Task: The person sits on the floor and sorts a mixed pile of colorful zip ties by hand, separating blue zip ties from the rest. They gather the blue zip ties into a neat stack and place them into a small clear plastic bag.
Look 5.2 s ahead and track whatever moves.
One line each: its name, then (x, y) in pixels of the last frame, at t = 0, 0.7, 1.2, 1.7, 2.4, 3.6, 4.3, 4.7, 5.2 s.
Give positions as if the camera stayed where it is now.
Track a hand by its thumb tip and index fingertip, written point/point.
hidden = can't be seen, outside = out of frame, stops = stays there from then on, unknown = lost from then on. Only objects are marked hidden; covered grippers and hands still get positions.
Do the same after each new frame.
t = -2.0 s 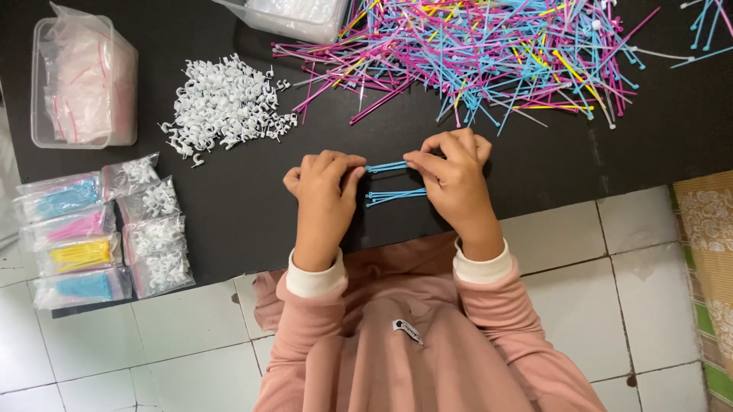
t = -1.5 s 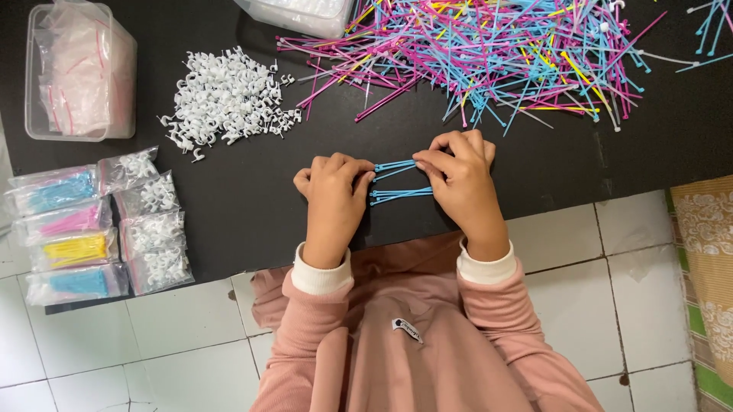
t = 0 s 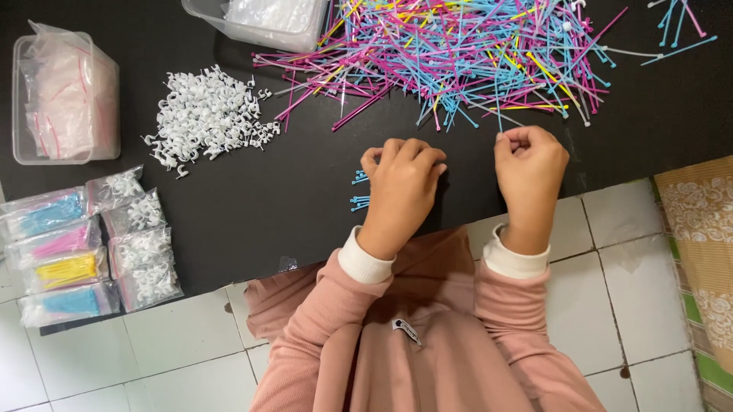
bundle of blue zip ties: (364, 203) (364, 203) (364, 203) (379, 201) (375, 188) stops
left hand: (443, 166)/(443, 161) (350, 186)/(350, 177) (339, 190)/(348, 172) (347, 201)/(354, 187) (452, 137)/(435, 150) (354, 174)/(349, 173) (359, 118)/(352, 112) (350, 100)/(353, 90) (357, 98)/(344, 60)
right hand: (498, 141)/(505, 145) (405, 166)/(402, 168) (408, 175)/(384, 172) (422, 187)/(403, 182) (455, 148)/(461, 153) (374, 167)/(377, 168) (405, 75)/(414, 64) (404, 57)/(406, 54) (390, 60)/(395, 53)

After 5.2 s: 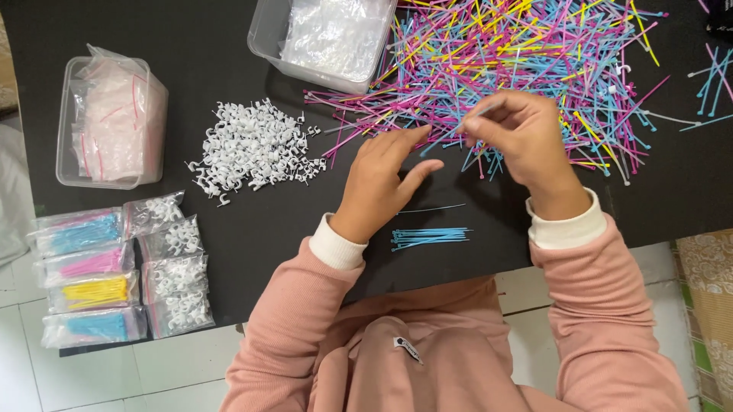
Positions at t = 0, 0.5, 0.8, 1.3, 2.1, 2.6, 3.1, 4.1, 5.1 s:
left hand: (438, 163)/(432, 127) (414, 204)/(418, 204) (409, 198)/(416, 196) (414, 179)/(420, 176) (411, 200)/(416, 199) (430, 168)/(439, 147) (436, 162)/(442, 141) (403, 203)/(410, 197) (411, 190)/(416, 184)
right hand: (468, 123)/(473, 117) (446, 208)/(451, 204) (448, 194)/(452, 191) (463, 122)/(469, 119) (454, 202)/(455, 198) (477, 118)/(480, 115) (469, 117)/(473, 120) (442, 204)/(444, 206) (497, 119)/(496, 122)

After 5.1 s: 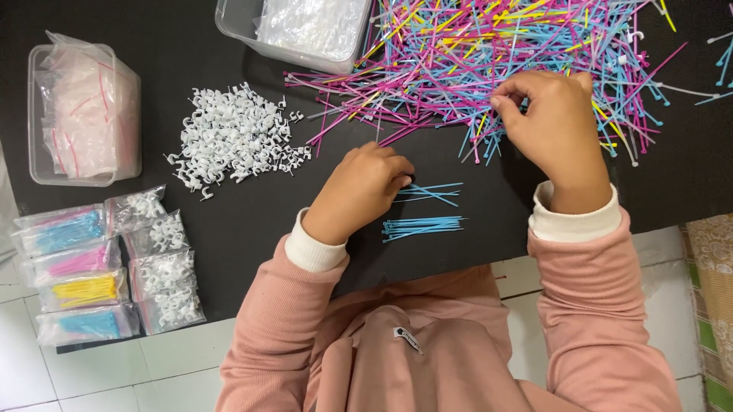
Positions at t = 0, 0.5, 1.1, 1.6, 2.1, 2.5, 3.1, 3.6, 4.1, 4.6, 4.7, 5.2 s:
bundle of blue zip ties: (421, 225) (421, 225) (421, 225) (421, 225) (421, 225) (421, 224) (393, 234) (399, 246) (394, 241) (398, 234) stops
left hand: (403, 181)/(408, 175) (414, 176)/(416, 169) (417, 171)/(421, 161) (401, 157)/(407, 150) (400, 171)/(407, 165) (406, 246)/(407, 184) (374, 253)/(378, 238) (346, 263)/(345, 226) (335, 260)/(340, 220) (365, 230)/(355, 195) (367, 186)/(343, 145) (349, 62)/outside
right hand: (496, 101)/(495, 105) (477, 139)/(468, 141) (503, 87)/(505, 72) (446, 147)/(449, 140) (428, 172)/(418, 164) (429, 238)/(433, 172) (408, 235)/(407, 232) (435, 244)/(424, 213) (422, 245)/(412, 216) (445, 196)/(435, 164) (428, 137)/(420, 105) outside

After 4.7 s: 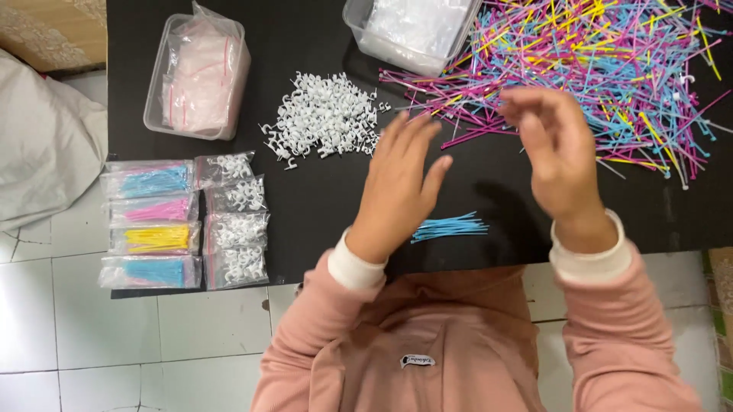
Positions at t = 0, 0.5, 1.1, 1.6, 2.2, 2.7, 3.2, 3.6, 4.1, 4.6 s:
small clear plastic bag: hidden hidden (420, 16) outside (458, 97) (442, 228) (426, 262) (426, 262) (437, 251) (438, 232)
left hand: (452, 162)/(440, 124) (432, 78)/(402, 22) (433, 85)/outside (427, 41)/(426, 23) (374, 118)/(379, 109) (411, 224)/(400, 225) (433, 289)/(411, 290) (447, 310)/(423, 305) (429, 296)/(420, 296) (427, 281)/(424, 278)
right hand: (524, 116)/(515, 95) (430, 22)/(424, 6) (435, 32)/(432, 22) outside (525, 43)/(516, 11) (499, 178)/(500, 136) (436, 346)/(444, 262) (451, 295)/(450, 279) (465, 285)/(475, 288) (469, 261)/(472, 255)

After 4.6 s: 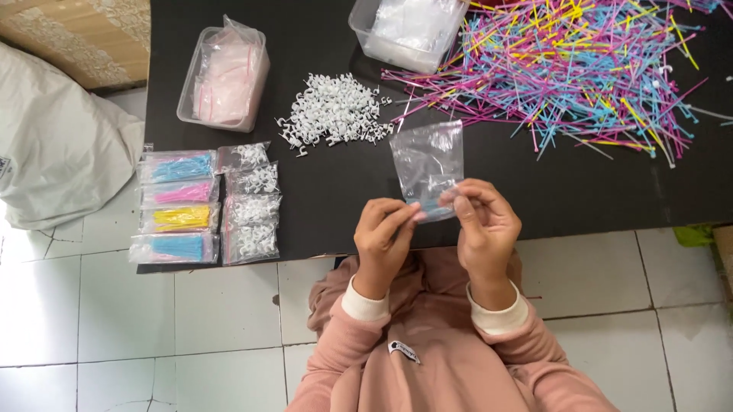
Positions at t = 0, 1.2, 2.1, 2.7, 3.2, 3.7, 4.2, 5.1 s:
small clear plastic bag: (428, 168) (427, 164) (437, 159) (399, 144) (411, 141) (422, 148) (393, 209) (393, 194)
left hand: (420, 211)/(416, 204) (426, 209)/(409, 209) (408, 199)/(397, 204) (372, 184)/(371, 185) (405, 191)/(401, 191) (417, 205)/(406, 191) (354, 189)/(364, 190) (414, 224)/(359, 170)
right hand: (457, 197)/(459, 191) (444, 196)/(471, 198) (449, 193)/(457, 191) (423, 198)/(434, 184) (424, 208)/(422, 180) (532, 207)/(452, 165) (530, 262)/(424, 215) (486, 258)/(419, 188)

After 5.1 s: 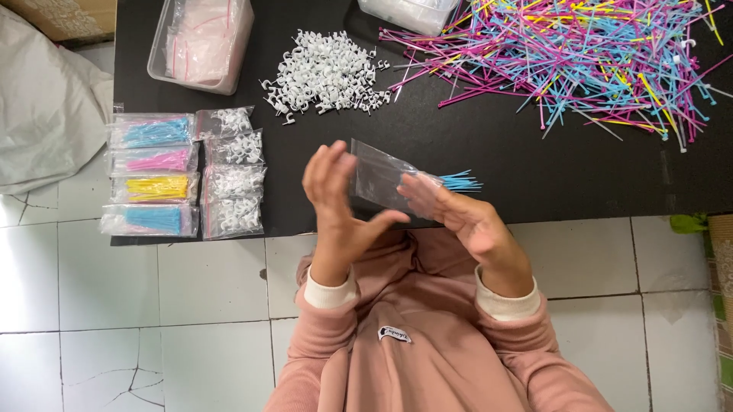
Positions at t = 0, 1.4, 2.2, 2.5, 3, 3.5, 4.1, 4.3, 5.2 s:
bundle of blue zip ties: (449, 182) (449, 182) (433, 185) (434, 184) (435, 182) (428, 181) (432, 185) (429, 186) (415, 173)
small clear plastic bag: (392, 181) (391, 196) (365, 187) (367, 183) (368, 184) (384, 189) (368, 189) (367, 188) (382, 199)
left hand: (413, 212)/(355, 154) (398, 193)/(402, 166) (388, 186)/(349, 153) (386, 188)/(350, 151) (387, 187)/(352, 153) (406, 195)/(379, 162) (392, 188)/(350, 154) (390, 188)/(350, 155) (404, 193)/(374, 165)
right hand: (492, 255)/(420, 174) (411, 207)/(408, 205) (460, 189)/(460, 184) (463, 186)/(462, 186) (476, 186)/(475, 189) (423, 207)/(422, 206) (460, 188)/(459, 180) (458, 187)/(457, 185) (407, 208)/(405, 210)

